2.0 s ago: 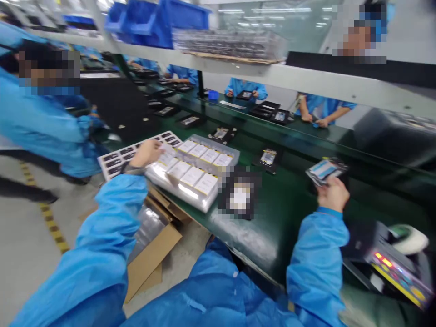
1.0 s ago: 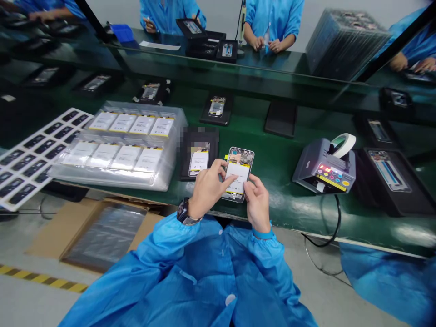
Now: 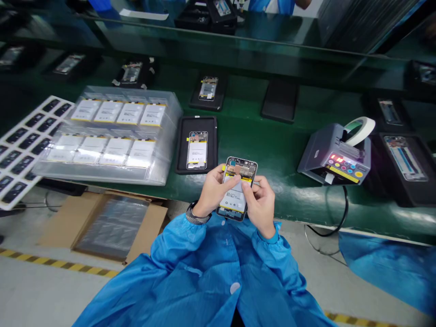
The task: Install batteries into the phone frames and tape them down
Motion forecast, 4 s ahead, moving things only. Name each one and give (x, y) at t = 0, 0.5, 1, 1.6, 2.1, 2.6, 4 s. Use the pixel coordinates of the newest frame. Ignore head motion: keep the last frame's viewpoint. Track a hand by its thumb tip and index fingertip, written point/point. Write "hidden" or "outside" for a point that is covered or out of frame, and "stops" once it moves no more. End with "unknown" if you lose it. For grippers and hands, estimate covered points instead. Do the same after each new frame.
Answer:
open phone frame: (236, 188) (238, 192) (236, 195) (242, 193) (243, 184) (243, 168) (257, 152)
white phone battery: (235, 193) (236, 199) (234, 201) (242, 195) (243, 185) (243, 170) (257, 153)
small piece of tape: hidden hidden hidden (330, 178) (330, 179) (274, 187) hidden
left hand: (242, 178)/(238, 171) (244, 183)/(239, 180) (243, 186)/(239, 182) (245, 188)/(242, 183) (245, 180)/(241, 175) (244, 166)/(239, 161) (258, 162)/(258, 149)
right hand: (245, 184)/(246, 183) (245, 184)/(246, 180) (244, 187)/(246, 183) (323, 187)/(320, 189) (331, 179)/(329, 185) (280, 188)/(279, 191) (260, 162)/(259, 158)

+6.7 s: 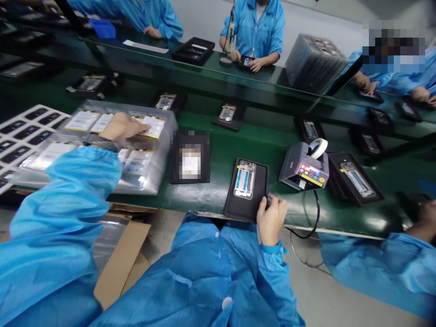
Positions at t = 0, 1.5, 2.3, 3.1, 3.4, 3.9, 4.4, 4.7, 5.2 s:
open phone frame: (245, 179) (246, 186) (239, 198) (239, 202) (239, 202) (238, 201) (234, 199) (232, 200) (230, 194)
white phone battery: (133, 125) (246, 188) (239, 202) (239, 207) (239, 207) (238, 207) (234, 201) (234, 201) (231, 196)
black phone tray: (247, 190) (255, 181) stops
left hand: (150, 127)/(142, 128) (254, 187)/(249, 180) (249, 189)/(244, 186) (246, 191)/(240, 189) (247, 191)/(240, 188) (247, 191)/(240, 187) (245, 184)/(240, 183) (245, 186)/(239, 183) (238, 188)/(228, 181)
right hand: (265, 197)/(266, 195) (257, 190)/(259, 184) (248, 202)/(250, 192) (249, 193)/(249, 188) (249, 193)/(250, 187) (246, 191)/(250, 188) (278, 187)/(276, 189) (308, 187)/(306, 192) (304, 184)/(304, 189)

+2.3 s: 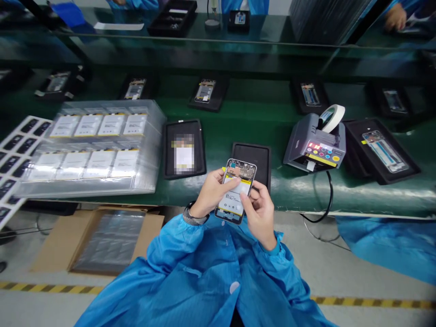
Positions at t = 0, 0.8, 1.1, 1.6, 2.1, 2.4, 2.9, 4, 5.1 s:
open phone frame: (236, 190) (234, 195) (234, 195) (232, 193) (232, 190) (232, 191) (227, 185) (227, 168) (254, 176)
white phone battery: (234, 196) (231, 203) (231, 202) (230, 202) (231, 193) (232, 192) (227, 188) (228, 173) (253, 179)
small piece of tape: (311, 165) (311, 165) (311, 165) (311, 165) (311, 165) (311, 165) (309, 167) (235, 189) hidden
left hand: (244, 180)/(240, 177) (239, 185)/(234, 181) (239, 185)/(233, 180) (240, 183)/(234, 179) (240, 175)/(236, 173) (241, 176)/(237, 172) (233, 180)/(224, 171) (233, 164)/(221, 161) (248, 215)/(245, 184)
right hand: (243, 196)/(247, 183) (242, 186)/(243, 180) (242, 187)/(244, 179) (240, 184)/(244, 180) (279, 174)/(277, 176) (318, 169)/(315, 175) (312, 167)/(313, 171) (236, 189)/(239, 192) (259, 180)/(258, 185)

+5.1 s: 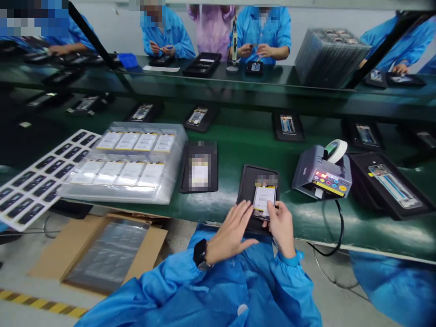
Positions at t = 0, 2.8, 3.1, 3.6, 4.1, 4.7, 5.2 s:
open phone frame: (264, 197) (211, 115) stops
white phone battery: (264, 200) (213, 116) stops
open phone frame: hidden (245, 165) (237, 167) (240, 174) (235, 195) (236, 202) (234, 204)
white phone battery: hidden (160, 134) (234, 169) (240, 177) (233, 200) (234, 209) (233, 211)
left hand: (257, 237)/(255, 204) (166, 135)/(159, 132) (235, 170)/(230, 162) (241, 174)/(234, 161) (238, 188)/(238, 186) (240, 193)/(235, 191) (238, 195)/(234, 192)
right hand: (269, 201)/(268, 207) (259, 164)/(252, 163) (252, 167)/(244, 165) (246, 177)/(248, 173) (238, 188)/(240, 185) (242, 195)/(241, 194) (240, 197)/(239, 195)

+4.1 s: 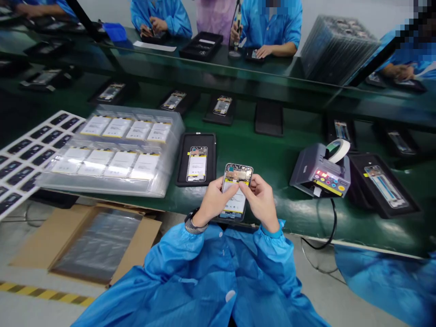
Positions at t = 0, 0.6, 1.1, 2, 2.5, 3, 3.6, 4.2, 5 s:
open phone frame: (235, 192) (236, 197) (234, 199) (237, 202) (236, 200) (240, 198) (246, 186) (248, 175) (244, 173)
white phone battery: (234, 197) (235, 204) (233, 206) (236, 210) (234, 207) (239, 203) (247, 187) (248, 177) (244, 176)
small piece of tape: (317, 191) (317, 191) (317, 191) (317, 191) (317, 191) (317, 191) (317, 191) (264, 197) (246, 194)
left hand: (239, 184)/(238, 182) (242, 190)/(236, 187) (240, 193)/(235, 189) (243, 194)/(238, 191) (241, 196)/(236, 194) (243, 192)/(241, 185) (242, 184)/(243, 183) (242, 175)/(245, 174) (239, 173)/(242, 175)
right hand: (240, 185)/(241, 181) (243, 193)/(242, 191) (242, 195)/(240, 192) (245, 192)/(244, 194) (245, 198)/(244, 195) (246, 188)/(246, 190) (324, 194)/(321, 200) (273, 197)/(271, 201) (248, 193)/(254, 196)

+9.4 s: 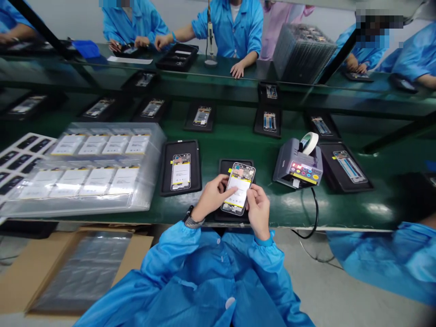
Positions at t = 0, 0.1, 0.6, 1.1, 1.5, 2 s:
open phone frame: (238, 188) (237, 191) (229, 203) (227, 207) stops
white phone battery: (237, 191) (236, 194) (228, 207) (226, 212) stops
left hand: (237, 191)/(231, 186) (239, 192)/(234, 190) (234, 193)/(231, 194) (233, 196)/(231, 196) (232, 198)/(231, 198) (231, 199)/(231, 201)
right hand: (248, 190)/(247, 187) (245, 193)/(247, 188) (234, 205)/(239, 201) (234, 201)/(236, 195) stops

